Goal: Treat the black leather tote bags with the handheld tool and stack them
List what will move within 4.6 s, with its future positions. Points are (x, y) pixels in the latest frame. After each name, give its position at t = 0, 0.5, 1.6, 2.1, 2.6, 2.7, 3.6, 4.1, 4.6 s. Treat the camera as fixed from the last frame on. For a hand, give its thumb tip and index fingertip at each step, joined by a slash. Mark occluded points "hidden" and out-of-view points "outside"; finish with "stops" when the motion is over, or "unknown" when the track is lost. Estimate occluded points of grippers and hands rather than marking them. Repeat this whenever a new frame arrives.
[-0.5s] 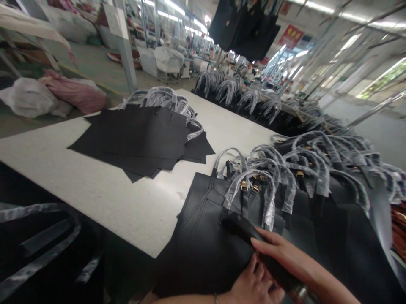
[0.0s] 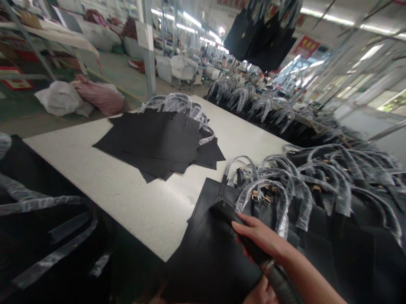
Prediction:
black handheld trimmer with hose: (241, 231) (250, 227) outside outside outside outside outside outside outside
black leather tote bag: (219, 258) (219, 258) outside (273, 289) (273, 289) (278, 292) outside outside outside
right hand: (233, 224)/(232, 227) (242, 219)/(241, 204) outside outside/(306, 303) outside outside outside/(298, 303) outside outside

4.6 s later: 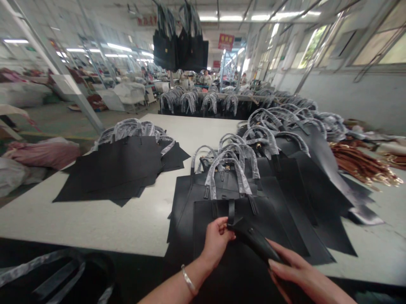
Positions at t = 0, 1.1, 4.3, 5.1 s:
black handheld trimmer with hose: (258, 244) (283, 233) hidden (239, 204)
black leather tote bag: (232, 252) (234, 247) (184, 121) (206, 198)
left hand: (238, 231)/(236, 222) (220, 225)/(218, 209) (206, 104)/(210, 115) (216, 203)/(221, 193)
right hand: (266, 255)/(258, 235) (279, 229)/(276, 219) unknown

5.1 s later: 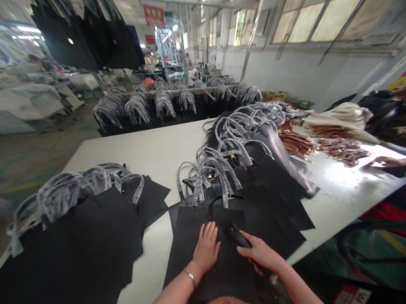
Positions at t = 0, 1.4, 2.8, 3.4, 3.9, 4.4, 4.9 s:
black handheld trimmer with hose: (242, 241) (245, 218) (206, 231) (213, 230) (246, 233) (250, 230) (251, 226)
black leather tote bag: (209, 253) (209, 253) (209, 253) (209, 253) (209, 253) (211, 248) (215, 247)
left hand: (218, 242)/(219, 229) (218, 243)/(220, 236) (224, 253)/(226, 251) (207, 228)/(208, 222) (218, 204)/(215, 203) (214, 198)/(215, 204) (212, 203)/(213, 200)
right hand: (240, 247)/(236, 230) (237, 222)/(241, 212) (199, 233)/(200, 221) (212, 241)/(213, 220) (244, 243)/(250, 228) (240, 222)/(242, 220) (241, 218)/(245, 213)

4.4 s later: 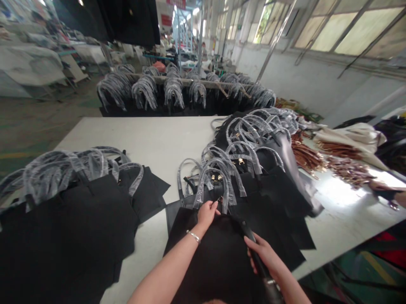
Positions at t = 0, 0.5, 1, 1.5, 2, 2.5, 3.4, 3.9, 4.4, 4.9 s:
black handheld trimmer with hose: (252, 245) (254, 240) (250, 242) (245, 244) (250, 233) (235, 233) (208, 233) (212, 233) (216, 233) (213, 244)
black leather tote bag: (208, 258) (211, 256) (179, 247) (101, 255) (120, 265) stops
left hand: (217, 203)/(217, 209) (213, 208)/(214, 204) (177, 209)/(184, 199) (145, 204)/(144, 194) (201, 248)/(206, 232) (201, 248)/(202, 232) (220, 254)/(219, 246) unknown

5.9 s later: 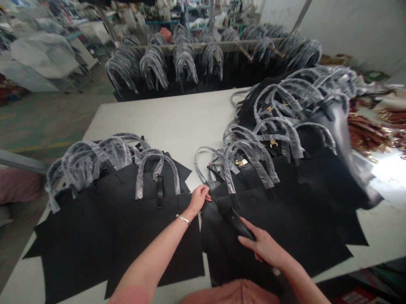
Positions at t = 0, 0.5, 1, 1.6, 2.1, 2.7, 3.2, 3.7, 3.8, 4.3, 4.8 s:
black handheld trimmer with hose: (241, 229) (242, 229) (241, 231) (241, 215) (243, 219) (257, 228) (273, 243) (293, 261) (284, 259) (279, 256) (282, 253)
black leather tote bag: (260, 238) (260, 238) (260, 238) (260, 238) (260, 238) (260, 238) (267, 245) (272, 250) (263, 255) (255, 260) (251, 252)
left hand: (212, 190)/(213, 194) (220, 206)/(219, 210) (222, 213)/(222, 214) (227, 216)/(225, 210) (226, 215)/(224, 207) (235, 180)/(243, 175) unknown
right hand: (240, 235)/(239, 217) (243, 241)/(239, 220) (242, 240)/(239, 219) (238, 219)/(238, 203) (237, 223)/(236, 207) (257, 240)/(255, 216) unknown

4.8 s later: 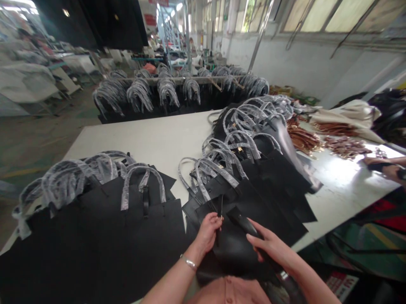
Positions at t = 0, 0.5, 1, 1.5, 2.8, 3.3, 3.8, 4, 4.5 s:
black handheld trimmer with hose: (249, 230) (246, 227) (293, 235) (327, 273) (323, 267) (318, 260) (316, 260) (316, 259) (302, 248)
black leather tote bag: (228, 238) (233, 237) (240, 234) (240, 229) stops
left hand: (224, 221)/(220, 215) (226, 224)/(222, 213) (234, 218)/(236, 212) (280, 229)/(281, 230) (280, 217)/(281, 220) (287, 234)/(282, 233) (282, 224)/(283, 228) (283, 221)/(281, 226) (273, 224)/(279, 222)
right hand: (247, 234)/(246, 219) (243, 230)/(240, 215) (287, 232)/(290, 224) (325, 269)/(324, 265) (323, 263)/(321, 259) (318, 258)/(316, 253) (315, 259)/(314, 252) (315, 258)/(314, 250) (304, 247)/(298, 240)

